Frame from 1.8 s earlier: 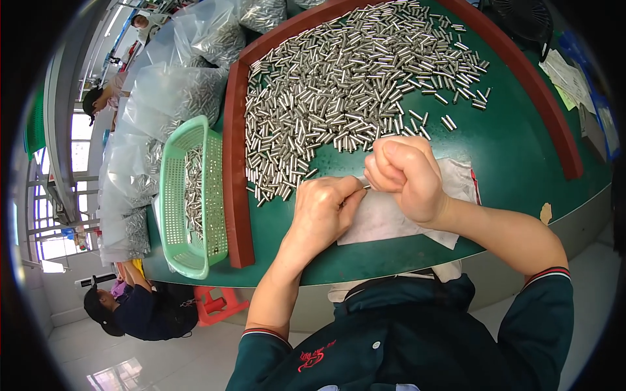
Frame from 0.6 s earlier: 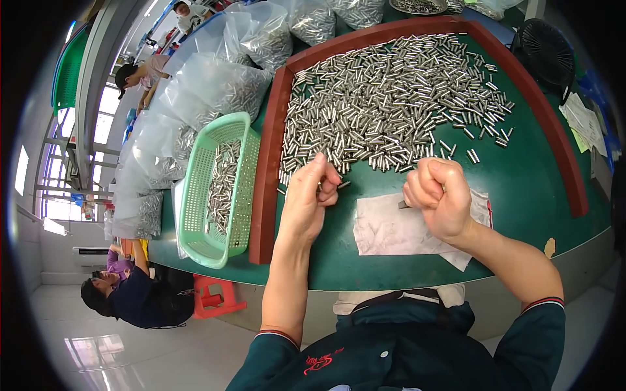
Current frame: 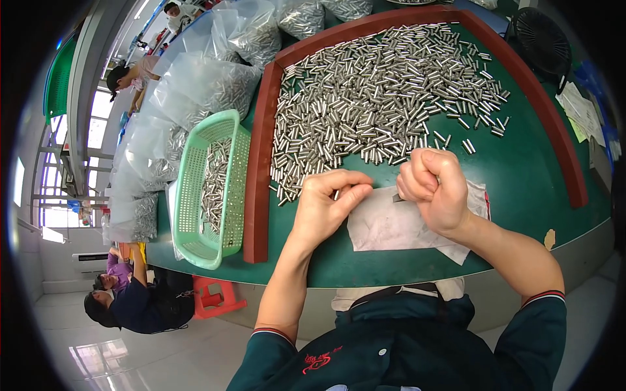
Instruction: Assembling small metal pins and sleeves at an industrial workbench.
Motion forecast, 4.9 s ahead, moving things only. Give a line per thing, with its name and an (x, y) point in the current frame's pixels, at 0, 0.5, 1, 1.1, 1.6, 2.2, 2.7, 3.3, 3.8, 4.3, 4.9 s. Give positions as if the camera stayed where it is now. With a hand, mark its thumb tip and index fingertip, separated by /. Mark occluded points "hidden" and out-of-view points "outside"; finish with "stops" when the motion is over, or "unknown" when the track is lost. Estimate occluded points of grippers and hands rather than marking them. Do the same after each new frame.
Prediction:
small silver metal pin: (362, 192) (382, 201) (385, 202) (385, 203) (385, 202) (386, 202) (385, 201) (357, 175) hidden hidden hidden
small silver metal pin: hidden hidden hidden hidden hidden hidden hidden hidden hidden (379, 169) (386, 199)
left hand: (364, 189)/(365, 182) (373, 208)/(369, 202) (374, 207)/(371, 202) (375, 206)/(372, 201) (374, 207)/(371, 203) (374, 207)/(371, 203) (374, 205)/(371, 201) (350, 175)/(362, 169) (356, 166)/(352, 165) (371, 177)/(366, 176) (376, 203)/(373, 199)

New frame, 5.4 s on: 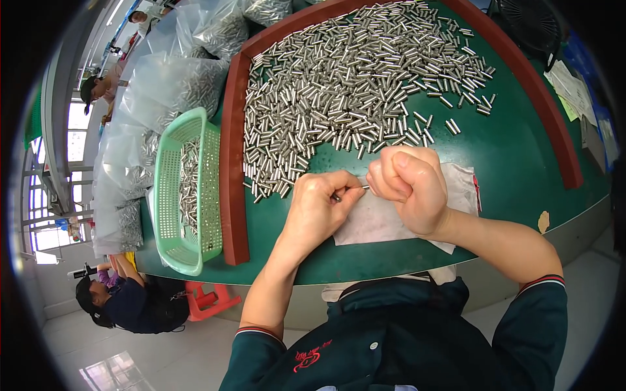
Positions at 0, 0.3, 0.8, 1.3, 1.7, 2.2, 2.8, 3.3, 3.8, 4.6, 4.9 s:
small silver metal pin: (366, 187) (366, 184) (335, 165) (317, 173) hidden hidden hidden hidden hidden hidden hidden
left hand: (356, 192)/(352, 190) (355, 190)/(351, 188) (325, 163)/(329, 161) (312, 147)/(318, 163) (362, 158)/(350, 157) (361, 201)/(354, 194) (357, 200)/(351, 199) stops

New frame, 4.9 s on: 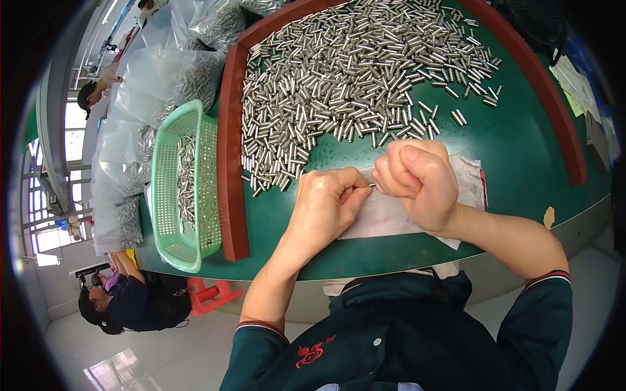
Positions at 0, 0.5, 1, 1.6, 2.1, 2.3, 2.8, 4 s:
flat metal hand tool: (379, 186) (382, 189) (381, 187) (380, 186) (403, 167) (413, 159) (397, 163) (598, 298)
small silver metal pin: (372, 185) (342, 163) (328, 150) (327, 150) (332, 151) (335, 153) (353, 156) (330, 153)
left hand: (360, 191)/(356, 191) (333, 167)/(335, 164) (318, 149)/(333, 146) (316, 145)/(335, 142) (322, 146)/(337, 145) (323, 151)/(338, 147) (342, 156)/(351, 149) (317, 148)/(327, 142)
right hand: (403, 150)/(420, 185) (406, 148)/(422, 179) (406, 140)/(421, 174) (408, 137)/(423, 172) (403, 141)/(425, 177) (362, 155)/(380, 168) (358, 159)/(366, 160) (595, 268)/(590, 267)

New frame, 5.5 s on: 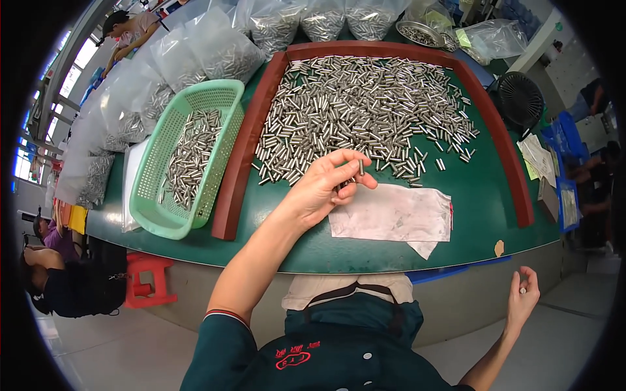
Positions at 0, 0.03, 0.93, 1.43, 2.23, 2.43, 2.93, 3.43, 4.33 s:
flat metal hand tool: (522, 289) (521, 288) (398, 185) (412, 181) (404, 181) (427, 178) (540, 258) (524, 329) hidden
small silver metal pin: (361, 167) (360, 168) (364, 170) (359, 167) (365, 169) (362, 168) (342, 165) (317, 153) hidden
left hand: (353, 162)/(362, 163) (354, 162)/(362, 165) (355, 166)/(363, 165) (351, 162)/(361, 163) (356, 163)/(363, 167) (356, 164)/(364, 167) (336, 160)/(343, 159) (305, 149)/(322, 146) (304, 148)/(321, 146)
right hand: (516, 275)/(517, 275) (512, 271)/(514, 270) (373, 175)/(376, 177) (379, 173)/(383, 178) (373, 173)/(377, 177) (391, 173)/(392, 177) (526, 240)/(522, 248) (528, 309)/(526, 313) (455, 329)/(455, 331)

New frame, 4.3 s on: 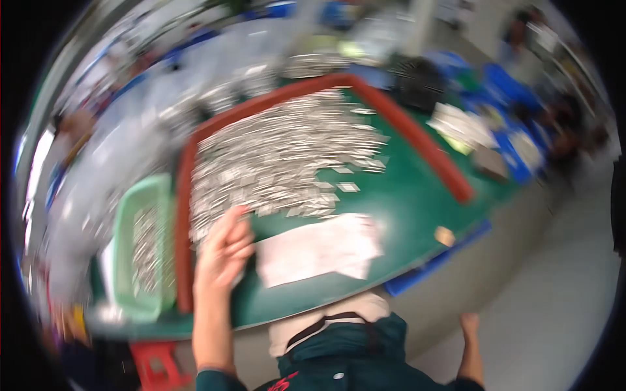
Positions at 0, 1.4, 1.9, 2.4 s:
flat metal hand tool: hidden (368, 224) (366, 235) (373, 242)
left hand: (224, 217)/(239, 211) (324, 222)/(324, 217) (304, 213)/(305, 209) (392, 167)/(391, 161)
right hand: (460, 318)/(461, 320) (408, 193)/(410, 224) (388, 214)/(395, 238) (388, 229)/(390, 251)

